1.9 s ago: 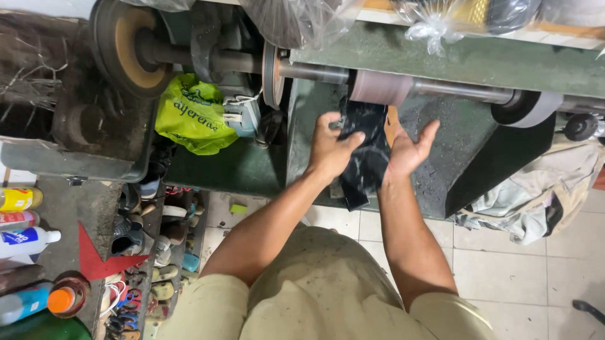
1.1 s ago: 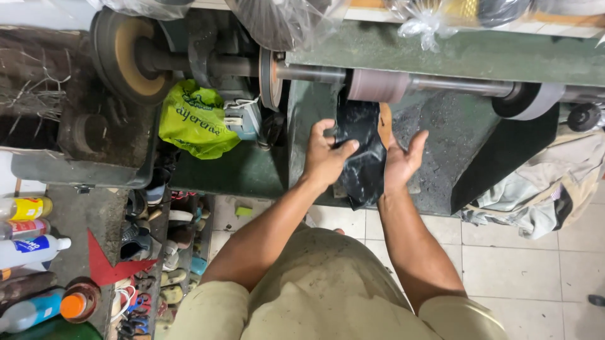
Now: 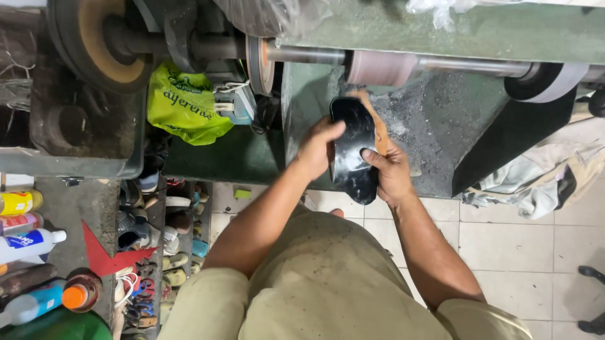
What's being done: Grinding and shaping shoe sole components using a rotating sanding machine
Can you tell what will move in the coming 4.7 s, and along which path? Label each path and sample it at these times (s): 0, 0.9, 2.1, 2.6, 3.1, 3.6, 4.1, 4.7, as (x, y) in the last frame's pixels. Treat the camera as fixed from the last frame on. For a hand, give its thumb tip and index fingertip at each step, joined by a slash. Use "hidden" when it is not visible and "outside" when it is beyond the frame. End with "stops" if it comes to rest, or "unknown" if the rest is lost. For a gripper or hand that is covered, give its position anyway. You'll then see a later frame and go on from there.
black shoe sole with tan backing piece: (356, 146) (350, 146) (362, 122) (362, 119) (363, 131) (369, 137) (355, 153) (356, 126)
left hand: (348, 127)/(344, 116) (343, 110)/(349, 115) (307, 89)/(367, 77) (307, 88)/(359, 74) (306, 92)/(357, 78) (313, 95)/(361, 83) (338, 117)/(345, 112) (326, 100)/(343, 79)
right hand: (360, 149)/(364, 137) (361, 148)/(375, 142) (377, 105)/(382, 105) (373, 103)/(380, 102) (369, 130)/(378, 123) (374, 135)/(383, 127) (358, 163)/(367, 149) (363, 123)/(368, 116)

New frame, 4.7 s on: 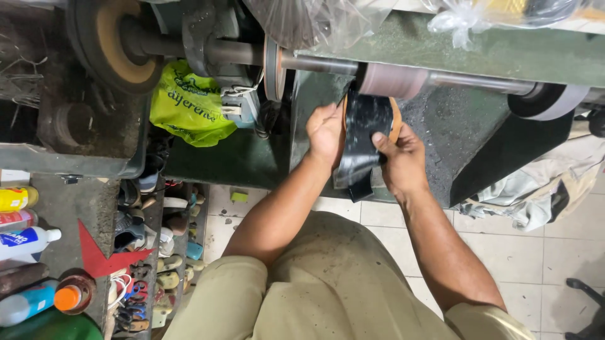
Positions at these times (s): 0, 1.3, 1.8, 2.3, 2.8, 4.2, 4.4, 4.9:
black shoe sole with tan backing piece: (366, 135) (364, 126) (362, 120) (359, 114) (357, 155) (370, 133) (374, 133) (365, 132)
left hand: (336, 108)/(355, 89) (355, 130)/(347, 104) (358, 114)/(347, 90) (355, 115)/(348, 94) (352, 141)/(360, 137) (365, 130)/(362, 98) (373, 138)/(371, 99) (365, 134)/(362, 94)
right hand: (374, 132)/(379, 126) (369, 128)/(373, 104) (368, 120)/(373, 101) (367, 120)/(372, 99) (360, 171)/(367, 146) (375, 132)/(381, 120) (379, 136)/(385, 124) (373, 129)/(378, 121)

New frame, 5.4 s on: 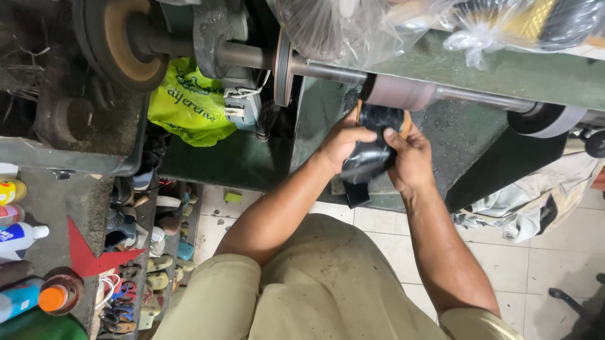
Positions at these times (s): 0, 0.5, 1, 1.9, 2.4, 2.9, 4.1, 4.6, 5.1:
black shoe sole with tan backing piece: (375, 137) (370, 147) (365, 144) (378, 138) (378, 132) (365, 145) (377, 151) (379, 135) (370, 130)
left hand: (375, 140)/(378, 101) (366, 159)/(367, 115) (363, 143)/(364, 109) (374, 149)/(377, 110) (380, 142)/(373, 103) (356, 154)/(352, 127) (373, 153)/(377, 114) (381, 137)/(387, 109) (368, 124)/(364, 112)
right hand: (383, 127)/(387, 122) (374, 154)/(378, 146) (371, 152)/(374, 142) (381, 143)/(388, 128) (384, 134)/(391, 122) (420, 137)/(387, 107) (384, 143)/(392, 130) (393, 118)/(399, 111) (378, 139)/(382, 110)

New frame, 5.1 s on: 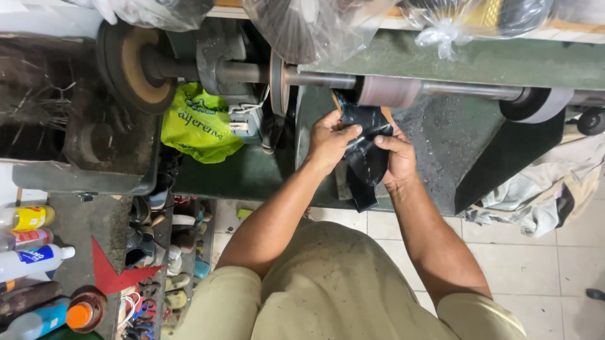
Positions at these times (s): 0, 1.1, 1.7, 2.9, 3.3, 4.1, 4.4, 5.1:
black shoe sole with tan backing piece: (365, 132) (363, 149) (362, 130) (378, 152) (380, 141) (353, 189) (369, 160) (355, 181)
left hand: (363, 127)/(358, 116) (362, 145)/(365, 118) (362, 138)/(365, 115) (373, 149)/(377, 116) (382, 149)/(385, 111) (356, 180)/(367, 170) (337, 157)/(347, 163) (345, 163)/(349, 167)
right hand: (373, 139)/(374, 112) (365, 150)/(371, 138) (364, 129)/(369, 121) (382, 160)/(390, 152) (385, 128)/(390, 122) (371, 188)/(383, 156) (377, 176)/(380, 167) (362, 163)/(367, 157)

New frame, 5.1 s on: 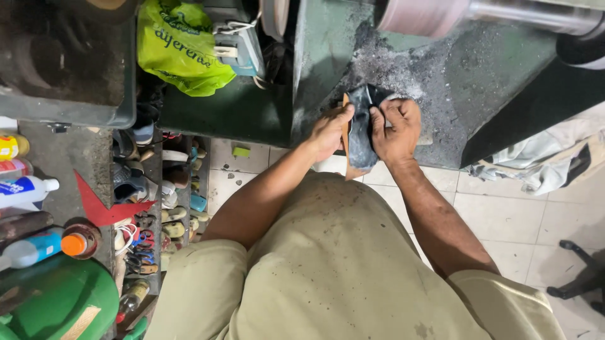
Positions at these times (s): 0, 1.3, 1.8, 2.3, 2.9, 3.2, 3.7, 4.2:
black shoe sole with tan backing piece: (362, 127) (355, 124) (378, 63) (377, 54) (375, 62) (376, 52) (375, 56) (371, 109)
left hand: (353, 106)/(357, 110) (361, 117)/(352, 108) (378, 49)/(369, 29) (381, 49)/(375, 24) (384, 71)/(382, 36) (380, 57)/(376, 29) (383, 73)/(386, 33) (364, 100)/(360, 67)
right hand: (374, 107)/(380, 101) (369, 152)/(395, 132) (396, 82)/(400, 71) (391, 52)/(397, 41) (386, 73)/(396, 59) (391, 52)/(398, 40) (385, 76)/(394, 59) (367, 152)/(382, 122)

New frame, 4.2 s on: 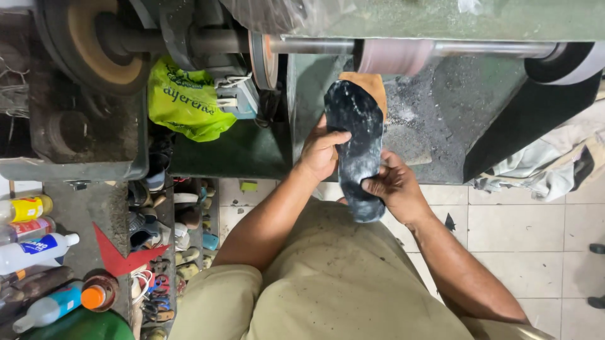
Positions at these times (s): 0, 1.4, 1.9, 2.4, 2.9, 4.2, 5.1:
black shoe sole with tan backing piece: (358, 144) (354, 130) (353, 100) (349, 101) (354, 148) (366, 109) (354, 154)
left hand: (351, 136)/(344, 108) (351, 127)/(347, 105) (349, 90)/(337, 72) (349, 101)/(339, 83) (356, 126)/(346, 112) (358, 112)/(360, 87) (361, 150)/(366, 136)
right hand: (360, 184)/(370, 155) (360, 153)/(365, 139) (366, 102)/(366, 90) (362, 115)/(364, 99) (348, 171)/(358, 151) (370, 120)/(377, 109) (359, 130)/(367, 130)

